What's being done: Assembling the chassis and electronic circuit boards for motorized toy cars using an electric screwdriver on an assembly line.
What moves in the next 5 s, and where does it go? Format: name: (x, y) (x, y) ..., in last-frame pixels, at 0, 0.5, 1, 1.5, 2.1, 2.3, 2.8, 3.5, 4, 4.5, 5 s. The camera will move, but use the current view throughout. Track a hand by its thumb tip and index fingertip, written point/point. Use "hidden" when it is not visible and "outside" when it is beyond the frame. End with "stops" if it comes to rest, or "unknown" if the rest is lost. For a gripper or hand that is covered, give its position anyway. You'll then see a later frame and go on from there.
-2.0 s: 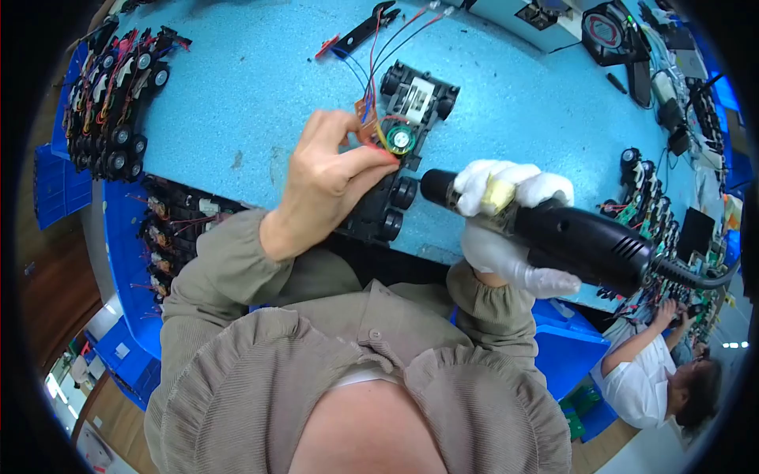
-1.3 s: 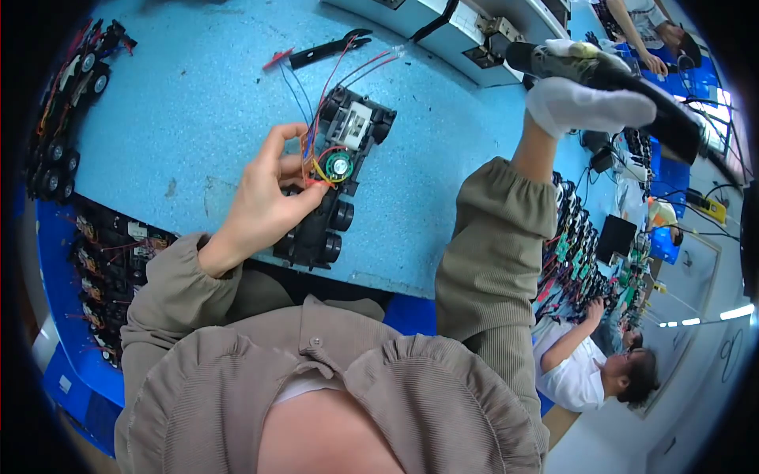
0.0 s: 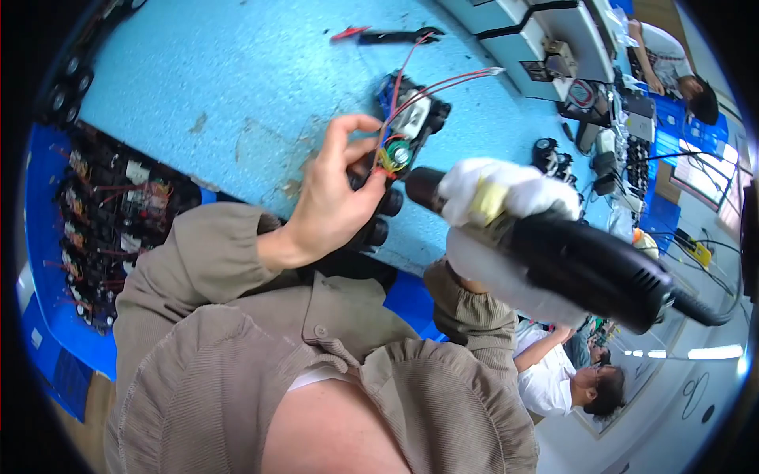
black electric screwdriver: (546, 243) (646, 116) (537, 237) (528, 208) (511, 265) (503, 271) (644, 156) (640, 185) (571, 202) (564, 205) (633, 5)
black toy car chassis with wired circuit board: (394, 160) (385, 167) (384, 175) (381, 172) (379, 175) (378, 175) (386, 167) stops
left hand: (387, 177)/(376, 129) (411, 127)/(417, 118) (430, 125)/(436, 114) (422, 133)/(426, 117) (411, 133)/(417, 115) (409, 137)/(415, 115) (401, 125)/(402, 117) (392, 186)/(407, 133) (401, 195)/(412, 137) (398, 191)/(414, 136) (390, 196)/(411, 139)
right hand: (613, 326)/(574, 191) (679, 161)/(646, 97) (596, 333)/(559, 215) (484, 224)/(439, 141) (406, 233)/(399, 182) (402, 267)/(398, 220) (671, 211)/(649, 130) (694, 266)/(688, 178) (639, 308)/(601, 193) (623, 342)/(575, 164) (702, 91)/outside

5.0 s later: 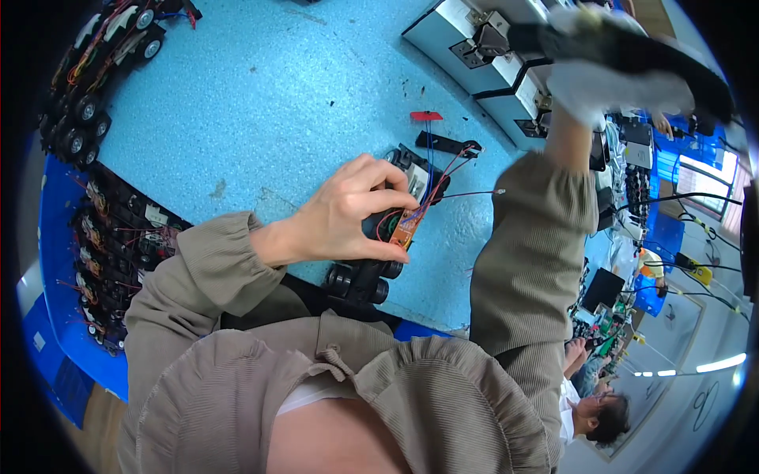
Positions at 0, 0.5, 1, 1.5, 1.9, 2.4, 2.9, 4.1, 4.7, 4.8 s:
black electric screwdriver: (623, 57) (617, 182) (542, 296) (530, 318) (535, 312) (535, 320) (524, 263) (572, 270) (534, 254) (534, 261)
black toy car chassis with wired circuit board: (389, 228) (389, 229) (389, 230) (388, 229) (388, 231) (382, 224) (155, 273) hidden hidden hidden
black toy car chassis with wired circuit board: hidden hidden hidden hidden hidden hidden hidden (493, 206) (405, 244) (379, 245)
black toy car chassis with wired circuit board: hidden hidden hidden hidden hidden hidden hidden (527, 228) (446, 219) (430, 219)
black toy car chassis with wired circuit board: hidden hidden hidden hidden hidden hidden hidden (533, 246) (468, 239) (462, 239)
black toy car chassis with wired circuit board: hidden hidden hidden hidden hidden hidden hidden (556, 262) (515, 246) (510, 246)
left hand: (394, 255)/(412, 204) (392, 250)/(413, 202) (391, 247)/(416, 202) (392, 242)/(416, 198) (397, 245)/(420, 199) (393, 240)/(375, 184) (152, 254)/(133, 250) (448, 221)/(462, 194) (398, 262)/(394, 220) (370, 265)/(362, 215)
right hand: (688, 139)/(624, 42) (685, 274)/(662, 164) (594, 380)/(566, 288) (562, 417)/(529, 288) (562, 407)/(528, 278) (578, 396)/(563, 295) (599, 282)/(540, 243) (564, 257)/(564, 269) (524, 247)/(526, 252) (527, 250)/(527, 254)

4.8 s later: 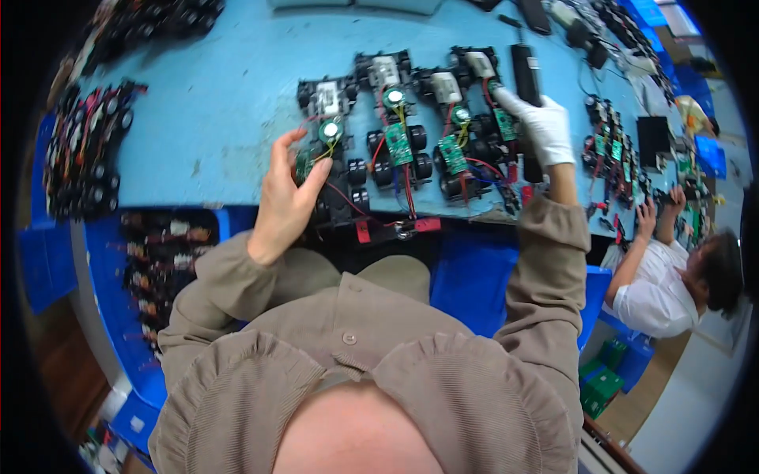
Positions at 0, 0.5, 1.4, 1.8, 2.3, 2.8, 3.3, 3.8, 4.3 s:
black electric screwdriver: (528, 107) (425, 124) (333, 137) (373, 125) (426, 99) (422, 104) (439, 123) (389, 119) outside
black toy car chassis with wired circuit board: (332, 152) (322, 158) (299, 140) (289, 133) (277, 128) (285, 130) (285, 130) (300, 125) (308, 138)
black toy car chassis with wired circuit board: (394, 121) (390, 103) stops
black toy car chassis with wired circuit board: (490, 104) (454, 68) stops
left hand: (329, 170)/(306, 136) (294, 185)/(315, 179) (302, 120)/(286, 133) (232, 80)/(236, 78) (229, 89)/(233, 69) (224, 134)/(230, 123) (273, 140)/(279, 133) (295, 133)/(287, 120) (301, 151)/(286, 117)
right hand: (506, 95)/(520, 107) (383, 126)/(400, 116) (295, 167)/(313, 154) (337, 145)/(347, 138) (406, 100)/(409, 96) (414, 93)/(408, 94) (533, 169)/(429, 71) (452, 145)/(367, 101) outside

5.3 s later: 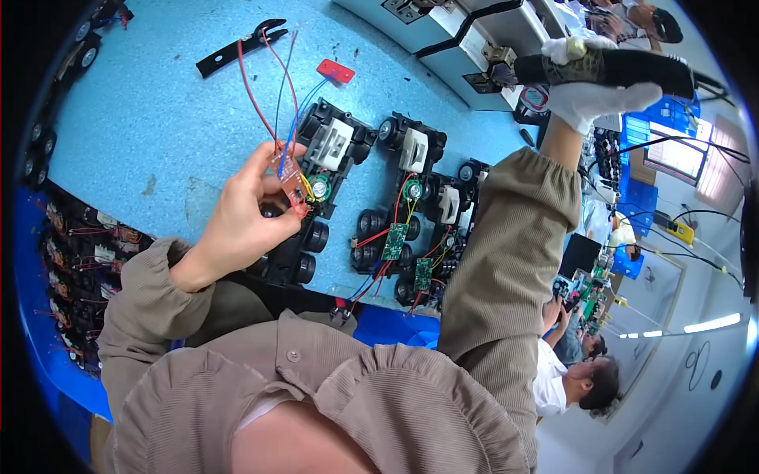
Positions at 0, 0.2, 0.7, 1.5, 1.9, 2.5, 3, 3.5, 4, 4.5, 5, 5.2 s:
black electric screwdriver: (605, 68) (610, 104) (607, 163) (568, 109) (632, 116) (600, 98) (602, 125) (532, 225) (472, 225) (484, 240) (619, 122) (576, 126)
black toy car chassis with wired circuit board: (313, 196) (316, 192) (317, 189) (313, 188) (315, 191) (291, 190) (305, 186) (317, 187) (318, 196) (327, 193) (341, 195) (327, 197)
left hand: (303, 210)/(302, 153) (304, 207)/(304, 152) (305, 198)/(303, 146) (301, 207)/(300, 151) (302, 204)/(298, 148) (275, 221)/(260, 164) (285, 209)/(278, 154) (310, 192)/(303, 153) (312, 192)/(303, 167) (327, 202)/(312, 177) (344, 172)/(349, 130) (343, 152)/(355, 127)
right hand: (652, 104)/(602, 48) (644, 128)/(604, 65) (648, 217)/(615, 135) (616, 161)/(588, 94) (669, 158)/(639, 89) (633, 137)/(623, 85) (625, 147)/(610, 87) (627, 316)/(565, 207) (565, 322)/(464, 201) (577, 327)/(508, 209) (647, 167)/(620, 100) (635, 172)/(575, 101)

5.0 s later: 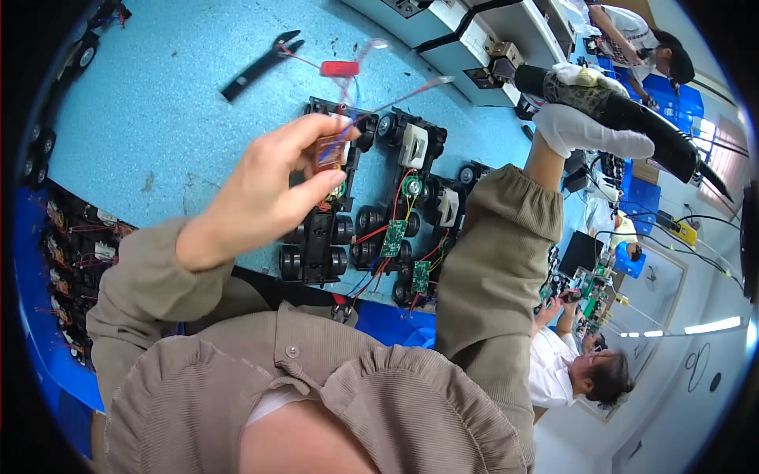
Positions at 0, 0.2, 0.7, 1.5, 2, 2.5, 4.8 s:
black electric screwdriver: (611, 109) (565, 114) (461, 250) (434, 207) (454, 217) outside outside
black toy car chassis with wired circuit board: (327, 192) (314, 194) (320, 204) (312, 201) (312, 196) (322, 199) (324, 209)
left hand: (329, 169)/(333, 127) (328, 149)/(339, 123) (348, 153)/(356, 121) (308, 164)/(315, 133) (319, 161)/(320, 128) (320, 173)/(311, 149) (324, 231)/(333, 185)
right hand: (640, 155)/(611, 87) (627, 160)/(564, 89) (549, 344)/(441, 222) (535, 318)/(376, 203) (586, 303)/(425, 177) unknown

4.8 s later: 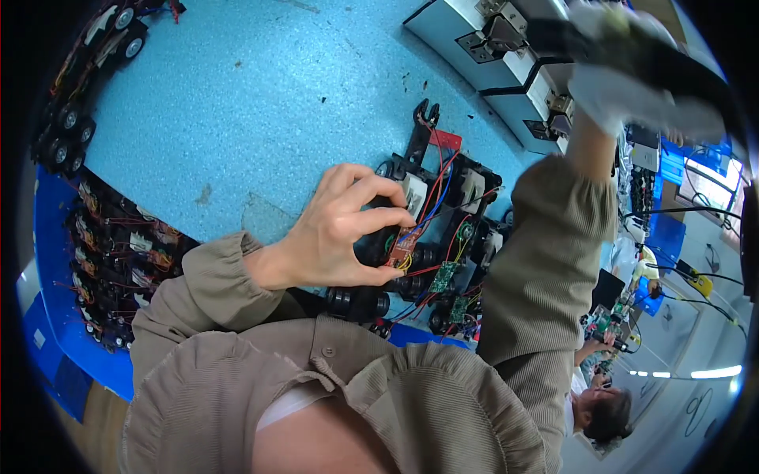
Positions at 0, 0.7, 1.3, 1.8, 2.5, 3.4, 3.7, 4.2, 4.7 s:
black electric screwdriver: (634, 62) (562, 310) (535, 328) (528, 346) (553, 345) (557, 273) (518, 236) (424, 206) (487, 241)
black toy car chassis with wired circuit board: (385, 243) (382, 237) (381, 238) (380, 240) (287, 260) hidden hidden hidden hidden
black toy car chassis with wired circuit board: (451, 235) (451, 235) (451, 235) (451, 235) (451, 235) (451, 235) (451, 235) (374, 240) (371, 224)
left hand: (381, 262)/(398, 222) (381, 252)/(408, 209) (380, 251)/(406, 210) (400, 255)/(406, 190) (308, 273)/(255, 217) (157, 324)/(135, 309) (342, 263)/(380, 255) (349, 214)/(359, 213) (298, 241)/(300, 229)
right hand: (694, 108)/(658, 34) (621, 396)/(586, 316) (576, 416)/(543, 313) (547, 429)/(519, 323) (600, 412)/(571, 325) (573, 267)/(562, 249) (486, 236)/(491, 230) (386, 221)/(404, 203) (466, 228)/(459, 232)

